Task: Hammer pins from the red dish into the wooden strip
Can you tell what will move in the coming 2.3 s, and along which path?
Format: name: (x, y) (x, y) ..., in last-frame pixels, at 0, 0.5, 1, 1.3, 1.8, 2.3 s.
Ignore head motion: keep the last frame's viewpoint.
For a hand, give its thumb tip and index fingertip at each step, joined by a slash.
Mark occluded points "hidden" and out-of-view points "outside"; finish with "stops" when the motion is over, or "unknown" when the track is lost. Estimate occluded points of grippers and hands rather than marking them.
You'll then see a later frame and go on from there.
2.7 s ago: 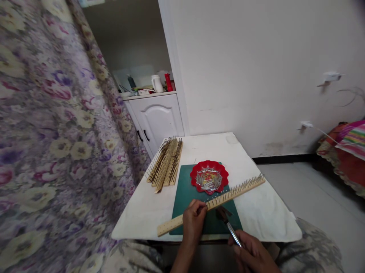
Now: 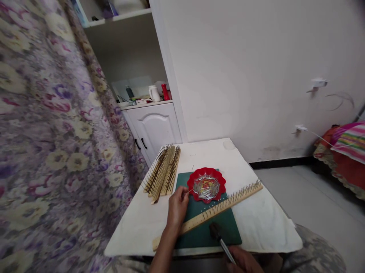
claw hammer with metal shaft: hidden (233, 239) (238, 236) (240, 233) (236, 235) (235, 237)
small bunch of metal pins: (189, 192) (202, 217) (223, 255) (229, 256) (198, 216) (199, 215)
left hand: (188, 194)/(189, 196) (212, 269)/outside (222, 270)/(222, 268) (229, 262)/(227, 260) (197, 215)/(198, 221) (197, 214)/(200, 218)

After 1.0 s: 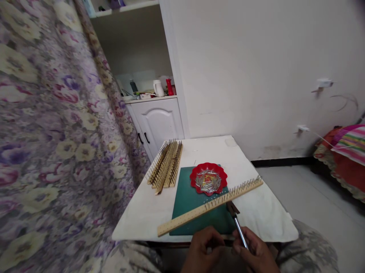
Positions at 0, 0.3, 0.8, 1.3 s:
small bunch of metal pins: (224, 240) (229, 241) (200, 206) (201, 205)
left hand: (223, 253)/(223, 251) (230, 246)/(227, 245) (199, 205)/(200, 210) (200, 204)/(202, 208)

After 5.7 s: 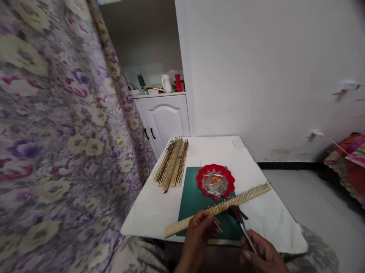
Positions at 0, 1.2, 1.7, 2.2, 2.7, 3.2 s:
claw hammer with metal shaft: (244, 229) (244, 234) (246, 231) (243, 232) (222, 225) (220, 225)
small bunch of metal pins: (217, 224) hidden (209, 212) (210, 212) hidden hidden
left hand: (211, 214)/(211, 220) (228, 245)/(233, 251) (209, 212)/(211, 216) (209, 213)/(212, 217) (209, 215)/(212, 220) (208, 214)/(210, 222)
right hand: (243, 249)/(244, 246) (245, 250)/(244, 249) (247, 249)/(249, 249) (244, 248)/(243, 249) (222, 237)/(223, 241) (221, 238)/(222, 242)

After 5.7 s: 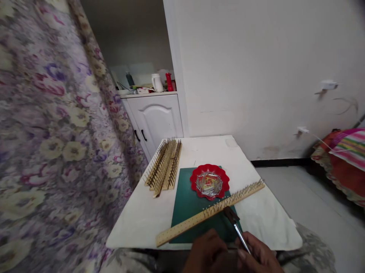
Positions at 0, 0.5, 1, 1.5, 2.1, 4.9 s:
claw hammer with metal shaft: (238, 231) (241, 235) (242, 239) (241, 238) (212, 225) hidden
left hand: (222, 251)/(224, 256) (235, 263)/(235, 265) (200, 220)/(202, 224) (199, 213)/(202, 217) (199, 215)/(201, 221) (213, 228)/(217, 233)
right hand: (237, 252)/(237, 250) (241, 262)/(239, 254) (241, 260)/(240, 257) (243, 261)/(241, 259) (211, 240)/(211, 241) unknown

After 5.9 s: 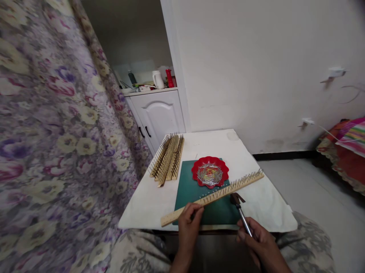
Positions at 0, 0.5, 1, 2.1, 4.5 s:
claw hammer with metal shaft: (242, 216) (240, 217) (234, 218) (209, 213) (227, 222)
left hand: (204, 209)/(205, 213) (199, 203)/(201, 207) (199, 203)/(202, 206) (199, 205)/(201, 209) (198, 174)/(200, 173)
right hand: (238, 230)/(238, 227) (237, 232)/(237, 229) (234, 234)/(233, 233) (209, 226)/(210, 226) (231, 243)/(229, 241)

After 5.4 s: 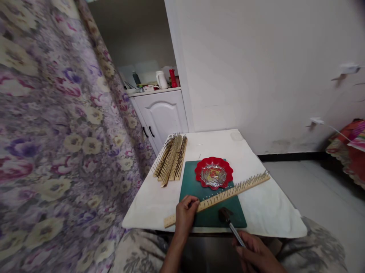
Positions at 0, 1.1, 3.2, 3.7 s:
claw hammer with metal shaft: (233, 228) (207, 210) hidden hidden
left hand: (198, 202)/(199, 205) (197, 204)/(198, 210) (210, 171)/(211, 173) (199, 182)/(200, 183)
right hand: (235, 246)/(233, 248) (206, 222)/(206, 223) unknown

